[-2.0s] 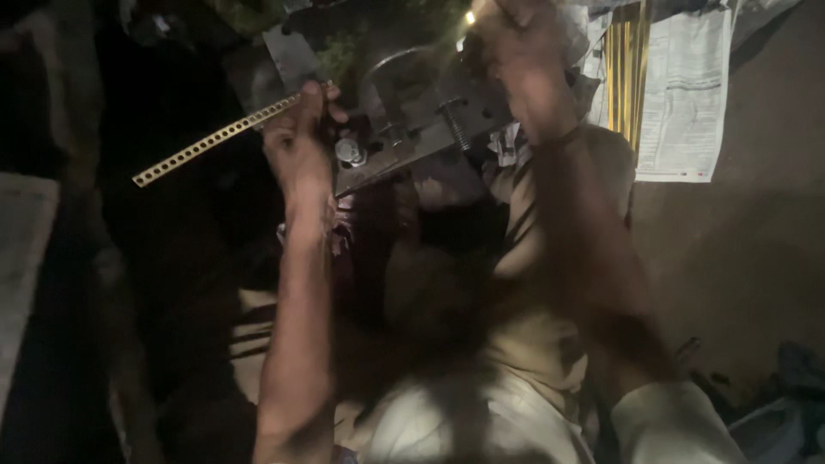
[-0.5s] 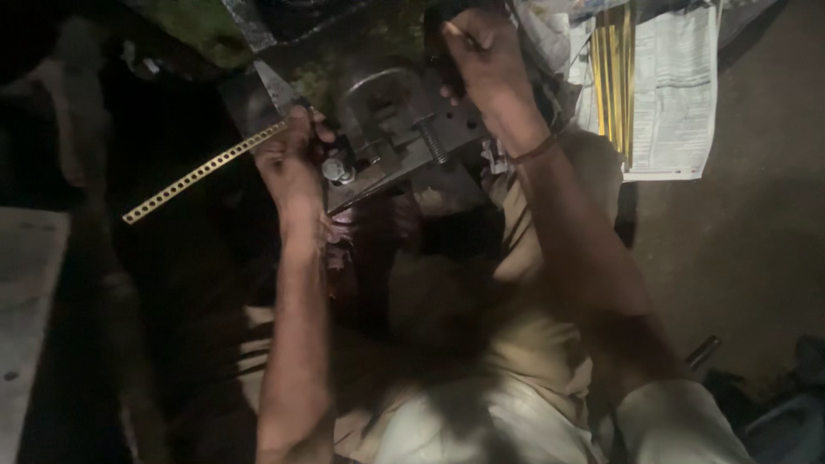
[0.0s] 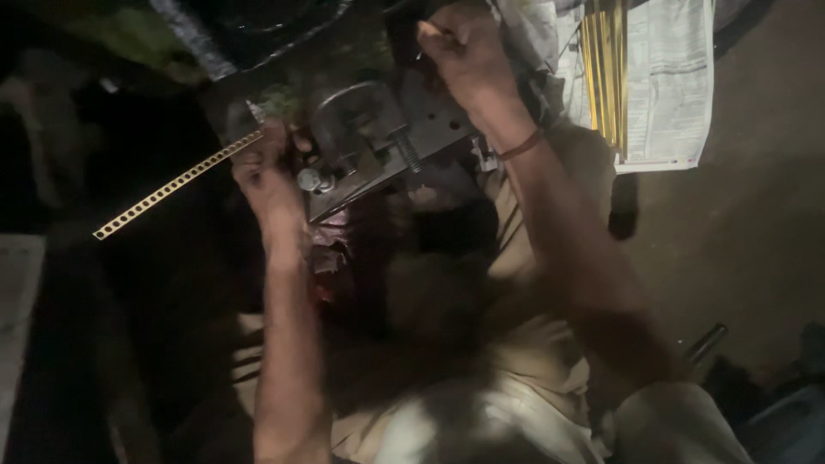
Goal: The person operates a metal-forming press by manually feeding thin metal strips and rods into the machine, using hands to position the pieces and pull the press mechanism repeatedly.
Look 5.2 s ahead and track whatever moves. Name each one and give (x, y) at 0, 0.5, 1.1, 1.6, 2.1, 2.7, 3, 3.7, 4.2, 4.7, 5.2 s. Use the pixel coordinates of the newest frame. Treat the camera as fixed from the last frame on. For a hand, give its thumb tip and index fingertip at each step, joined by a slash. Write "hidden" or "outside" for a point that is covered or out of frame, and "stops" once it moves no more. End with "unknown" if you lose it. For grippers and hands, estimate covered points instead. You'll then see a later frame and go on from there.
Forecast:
perforated brass strip: (200, 169) (198, 160) (198, 169) (197, 174) (188, 179) (189, 178) (184, 175) (177, 172) (182, 175) (210, 150) (221, 154)
left hand: (272, 120)/(290, 135) (279, 132)/(256, 136) (279, 115)/(298, 124) (276, 122)/(295, 129) (279, 137)/(265, 138) (280, 119)/(271, 128) (280, 113)/(287, 116) (287, 125)/(257, 129) (294, 131)/(265, 132) (286, 120)/(258, 123) (296, 110)/(277, 116)
right hand: (422, 29)/(432, 40) (432, 25)/(434, 34) (430, 34)/(428, 42) (426, 47)/(426, 47) (419, 55)/(428, 57) (413, 49)/(407, 48) (415, 42)/(408, 42) (412, 44)/(413, 42) (418, 53)/(422, 39) (626, 123)/(630, 121) (614, 171)/(621, 164)

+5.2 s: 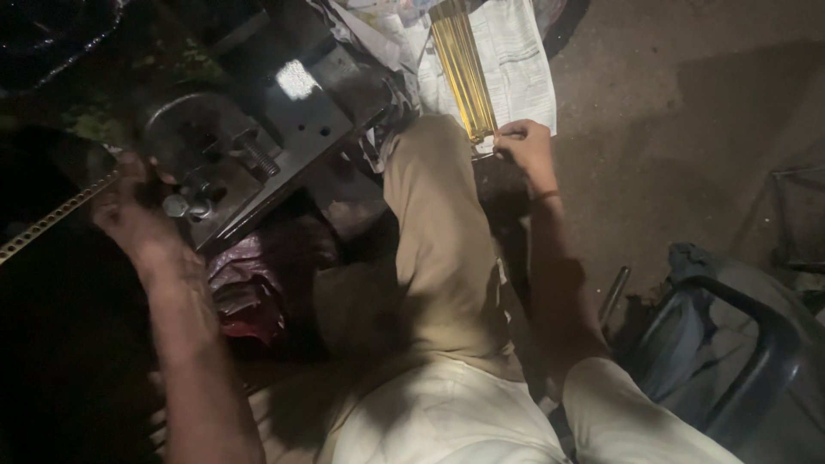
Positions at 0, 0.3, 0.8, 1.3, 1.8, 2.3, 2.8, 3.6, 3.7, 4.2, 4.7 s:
perforated brass strip: (54, 217) (47, 210) (34, 225) outside (1, 250) outside outside outside outside outside outside
plain brass strip: hidden hidden (480, 68) (476, 43) outside outside outside outside outside outside outside
left hand: (131, 150)/(118, 160) (124, 156)/(117, 168) (102, 156)/(123, 167) (102, 162)/(126, 169) (112, 158)/(144, 169) (65, 203)/(108, 197) (95, 196)/(137, 206) (77, 207)/(125, 210) (77, 208)/(126, 211) (49, 227)/(89, 220) outside/(27, 355)
right hand: (496, 138)/(501, 130) (493, 133)/(500, 126) (495, 122)/(500, 116) (503, 85)/(491, 86) outside (364, 11)/(353, 7) (383, 12)/(369, 4) (382, 15)/outside (376, 14)/outside (375, 17)/(355, 1) (322, 25)/outside

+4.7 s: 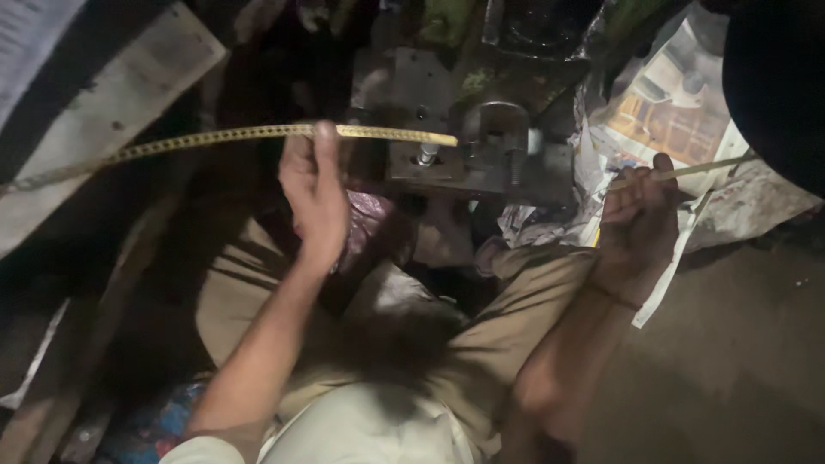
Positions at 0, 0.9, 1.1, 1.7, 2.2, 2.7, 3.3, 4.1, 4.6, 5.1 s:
plain brass strip: (703, 168) (560, 219) (578, 268) (709, 245) (653, 159) (666, 159) (670, 166) (685, 167) stops
left hand: (327, 129)/(338, 154) (408, 261)/(407, 236) (424, 262)/(426, 251) (394, 250)/(389, 246) (385, 214)/(376, 210) (466, 119)/(459, 108) (468, 118)/(465, 109) (469, 121)/(471, 113) (464, 117)/(467, 105) (457, 120)/(465, 111)
right hand: (652, 176)/(661, 159) (455, 240)/(458, 236) (535, 263)/(527, 253) (665, 207)/(656, 199) (647, 150)/(642, 148) (659, 150)/(651, 147) (653, 155)/(640, 152) (652, 155)/(632, 157) (650, 151)/(624, 152) (648, 152)/(636, 152)

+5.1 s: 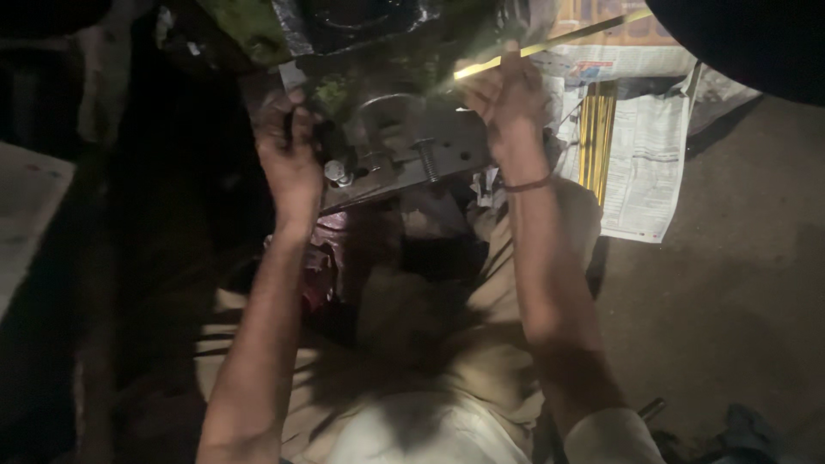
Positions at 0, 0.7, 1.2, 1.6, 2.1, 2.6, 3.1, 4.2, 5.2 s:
plain brass strip: (550, 44) (560, 44) (554, 39) (556, 36) (535, 47) (566, 30) (553, 42) (536, 34) (554, 37)
left hand: (302, 108)/(307, 95) (300, 105)/(300, 87) (291, 111)/(293, 95) (288, 111)/(290, 94) (278, 112)/(283, 101) (304, 110)/(307, 96) (304, 112)/(307, 98) (299, 108)/(304, 95) (350, 102)/(354, 101)
right hand: (511, 49)/(506, 53) (514, 44)/(490, 57) (508, 43)/(495, 59) (511, 43)/(491, 50) (478, 78)/(483, 67) (524, 35)/(510, 53) (517, 44)/(502, 52) (497, 47)/(496, 43) (519, 37)/(498, 48)

